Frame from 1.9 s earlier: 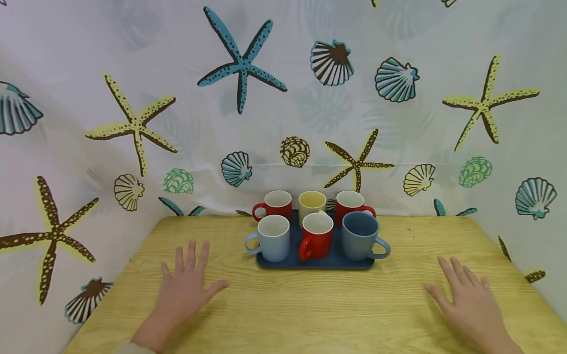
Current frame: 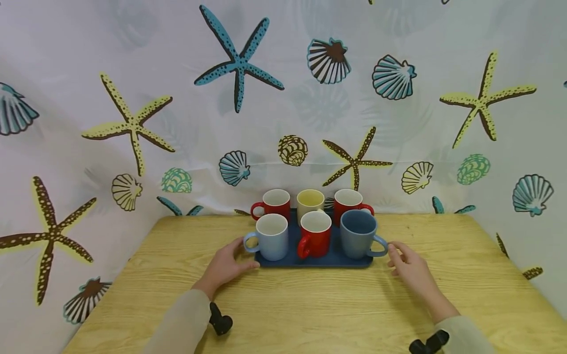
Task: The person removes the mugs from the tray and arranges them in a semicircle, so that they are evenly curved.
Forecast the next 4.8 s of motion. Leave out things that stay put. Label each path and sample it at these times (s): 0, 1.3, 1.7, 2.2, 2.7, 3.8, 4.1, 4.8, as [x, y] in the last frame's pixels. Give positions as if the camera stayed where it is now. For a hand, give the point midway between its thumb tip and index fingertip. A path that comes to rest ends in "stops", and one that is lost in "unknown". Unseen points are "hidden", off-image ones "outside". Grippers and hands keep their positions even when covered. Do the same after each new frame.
large dark blue mug: [358, 234] [358, 235] [358, 234] [359, 234] [361, 234] [379, 242] [382, 247] [388, 271]
right hand: [362, 237] [355, 237] [354, 239] [354, 240] [355, 242] [371, 252] [377, 257] [390, 279]

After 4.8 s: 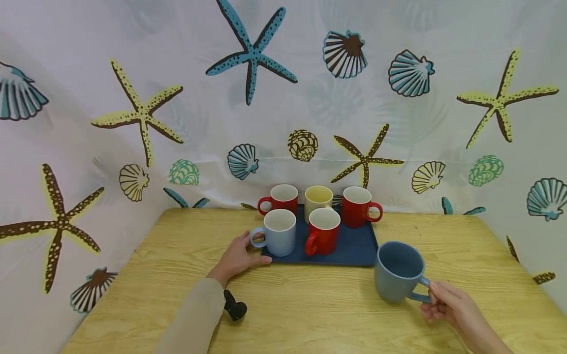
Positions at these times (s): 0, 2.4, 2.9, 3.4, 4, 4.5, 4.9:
large dark blue mug: [399, 271] hidden hidden [415, 343] stops

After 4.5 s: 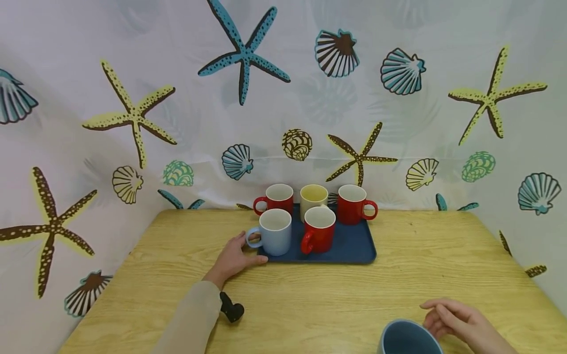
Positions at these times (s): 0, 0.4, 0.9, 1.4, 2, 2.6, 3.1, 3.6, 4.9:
right hand: [400, 292] [392, 278] [385, 262] [375, 248] [367, 234] [362, 220] [359, 212] [355, 207] [345, 210]

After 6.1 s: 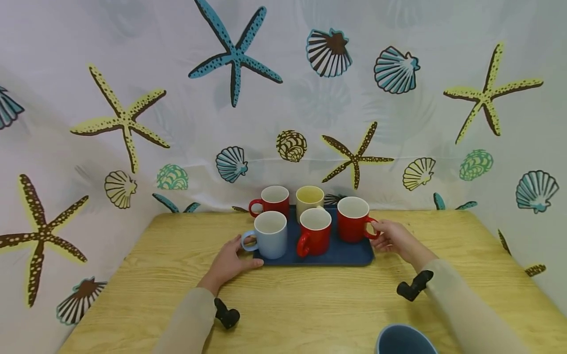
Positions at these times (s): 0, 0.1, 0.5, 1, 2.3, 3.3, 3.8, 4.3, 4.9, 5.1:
red mug with white interior: [353, 219] [353, 220] [355, 229] [356, 237] [356, 274] [366, 306] [366, 314] stops
right hand: [349, 222] [350, 223] [353, 231] [356, 239] [361, 267] [372, 291] [375, 299] [371, 300] [377, 283] [379, 279]

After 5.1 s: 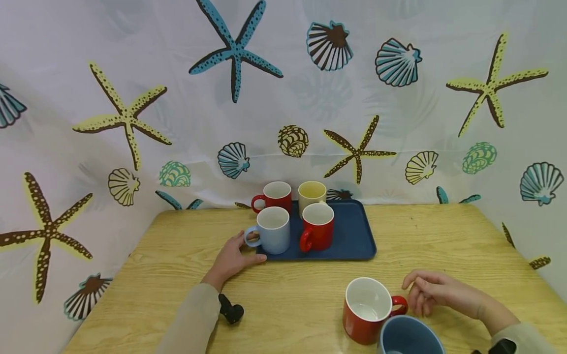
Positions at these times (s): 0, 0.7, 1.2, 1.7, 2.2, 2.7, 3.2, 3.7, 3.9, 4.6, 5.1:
right hand: [382, 273] [380, 257] [368, 245] [353, 229] [344, 220] [336, 215] [327, 211] [317, 209] [313, 210] stops

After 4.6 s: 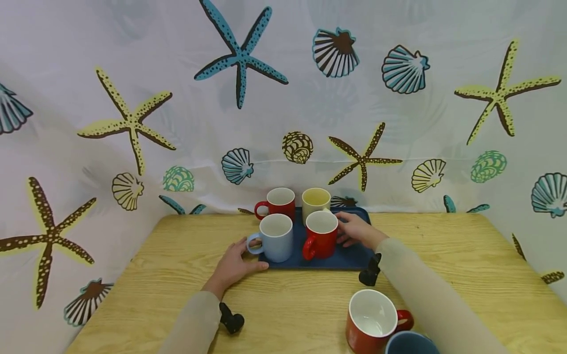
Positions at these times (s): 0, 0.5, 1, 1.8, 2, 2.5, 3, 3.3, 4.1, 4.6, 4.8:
pale yellow mug: [316, 202] [317, 202] [322, 205] [335, 214] [338, 216] [345, 220] [351, 224] [356, 221] [363, 229] [364, 237] [365, 244]
right hand: [313, 216] [315, 219] [321, 220] [334, 223] [336, 222] [344, 223] [351, 225] [355, 224] [365, 229] [368, 238] [370, 243]

